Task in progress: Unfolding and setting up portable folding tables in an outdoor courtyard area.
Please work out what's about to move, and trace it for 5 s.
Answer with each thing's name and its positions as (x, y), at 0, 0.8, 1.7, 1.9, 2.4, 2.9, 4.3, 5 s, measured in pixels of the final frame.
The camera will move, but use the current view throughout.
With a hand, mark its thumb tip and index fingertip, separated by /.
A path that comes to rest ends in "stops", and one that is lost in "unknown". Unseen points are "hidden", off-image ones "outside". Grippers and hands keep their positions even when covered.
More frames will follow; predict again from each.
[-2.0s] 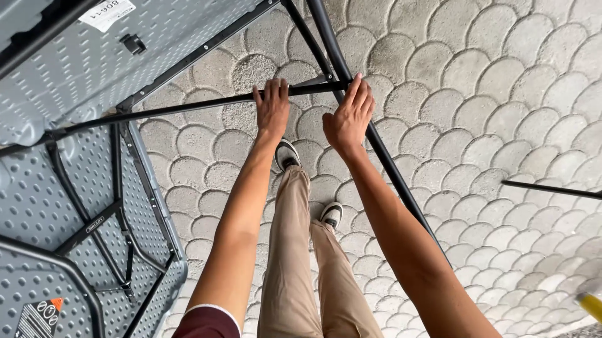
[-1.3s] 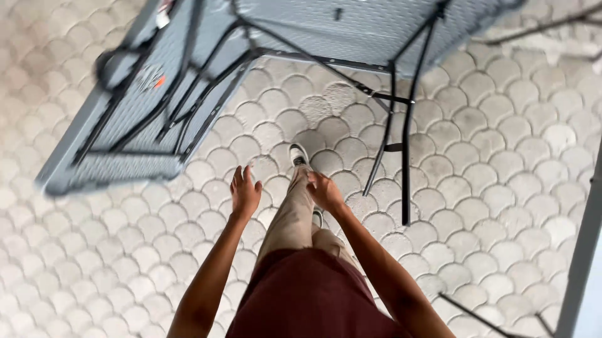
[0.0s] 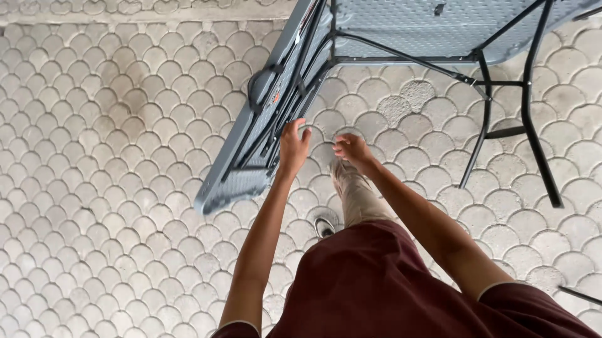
dark gray folding table: (331, 23) (325, 14) (294, 61) (285, 99) (266, 115) (266, 115) (268, 118) (268, 121)
left hand: (309, 131)/(306, 122) (300, 33)/(288, 14) (282, 71)/(279, 38) (252, 118)/(239, 99) (225, 155)/(210, 142) (226, 147)/(210, 136) (260, 103)/(241, 98) (264, 102)/(245, 94)
right hand: (336, 145)/(337, 140) (314, 11)/(313, 19) (399, 116)/(405, 116) (409, 148)/(417, 153) (404, 213)/(410, 223) (392, 250)/(397, 261) (299, 146)/(300, 150) (303, 178)/(312, 181)

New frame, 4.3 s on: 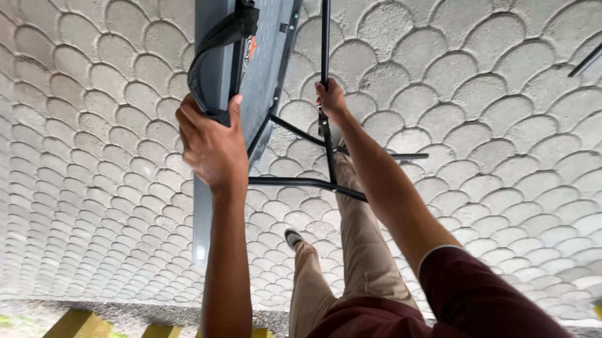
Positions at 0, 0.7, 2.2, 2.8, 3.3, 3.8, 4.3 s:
dark gray folding table: (249, 47) (251, 54) outside stops
left hand: (236, 95)/(192, 100) (242, 97)/(198, 102) outside outside outside outside outside
right hand: (314, 83)/(317, 87) (335, 140)/(345, 133) outside outside outside outside outside

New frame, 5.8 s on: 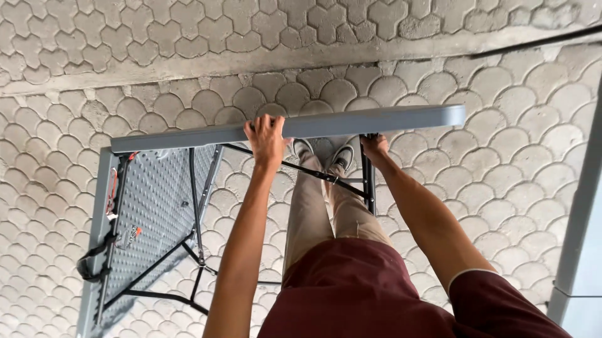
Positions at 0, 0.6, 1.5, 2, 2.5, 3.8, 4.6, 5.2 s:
dark gray folding table: (165, 164) (163, 162) (156, 171) (164, 183) (182, 174) (196, 159) (196, 153) (191, 155)
left hand: (288, 138)/(281, 121) (261, 73)/(245, 53) outside outside (224, 39)/(190, 27) (179, 194)/(139, 188) (178, 174)/(148, 177) (171, 176)/(143, 177)
right hand: (362, 140)/(364, 144) (347, 61)/(356, 67) outside outside (307, 55)/(310, 52) (181, 169)/(141, 164) (185, 163)/(142, 165) (178, 167)/(133, 163)

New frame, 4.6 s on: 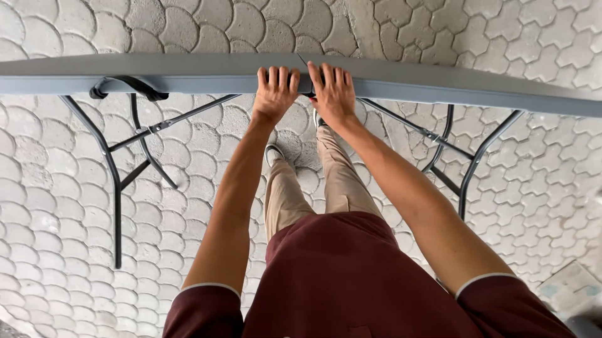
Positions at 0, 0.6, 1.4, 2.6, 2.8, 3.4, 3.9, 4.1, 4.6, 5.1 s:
dark gray folding table: (303, 75) (302, 72) (309, 69) (290, 46) (289, 44) (292, 58) (293, 77) stops
left hand: (296, 89)/(292, 68) (300, 91)/(292, 62) (361, 111)/(355, 81) (503, 64)/(522, 43) (505, 63)/(526, 40) (503, 96)/(520, 76) (444, 148)/(448, 133) (319, 215)/(310, 206) (231, 252)/(223, 248) (134, 241)/(129, 237)
right hand: (317, 97)/(310, 60) (316, 98)/(314, 55) (433, 175)/(443, 175) (472, 103)/(474, 105) (470, 101)/(472, 104) (460, 116)/(471, 119) (445, 151)/(439, 147) (376, 181)/(372, 172) (253, 228)/(250, 221) (176, 186)/(176, 180)

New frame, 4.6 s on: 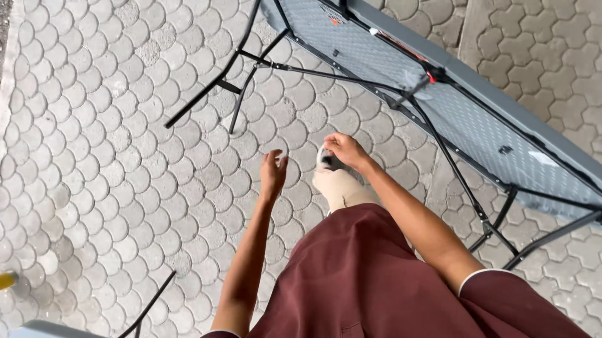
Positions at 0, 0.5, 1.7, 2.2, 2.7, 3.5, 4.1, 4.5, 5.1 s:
dark gray folding table: (419, 83) (419, 83) (430, 78) (436, 86) (391, 69) (308, 58) (297, 110) (293, 182) (205, 169)
left hand: (286, 158)/(281, 151) (236, 88)/(234, 85) outside outside outside outside (109, 46)/(102, 36) (70, 92)/(63, 87) (53, 149)/(31, 142)
right hand: (325, 145)/(324, 142) (293, 80)/(294, 80) outside outside/(313, 5) (294, 11)/(300, 21) (225, 53)/(230, 65) (179, 120)/(183, 136) (127, 168)/(133, 191) (113, 216)/(117, 235)

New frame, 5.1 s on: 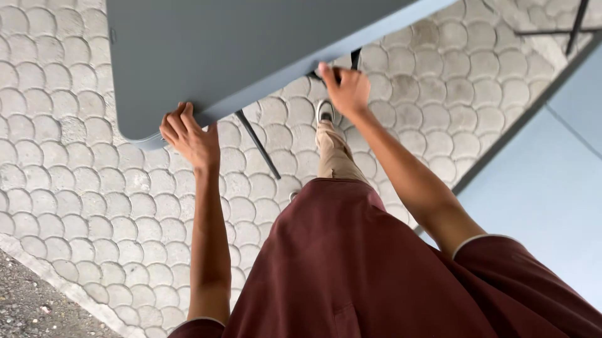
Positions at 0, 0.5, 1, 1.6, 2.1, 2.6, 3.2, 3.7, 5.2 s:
dark gray folding table: (301, 28) (371, 48) (407, 16) (304, 36) stops
left hand: (206, 112)/(191, 103) (239, 169)/(217, 153) (255, 178)/(234, 153) (217, 177)/(203, 158) (99, 174)/(93, 161) (51, 88)/(49, 79) outside outside outside
right hand: (319, 67)/(336, 92) (342, 121)/(345, 150) (331, 145)/(344, 156) (254, 157)/(260, 148) (171, 135)/(182, 129) (143, 63)/(152, 55) outside outside outside

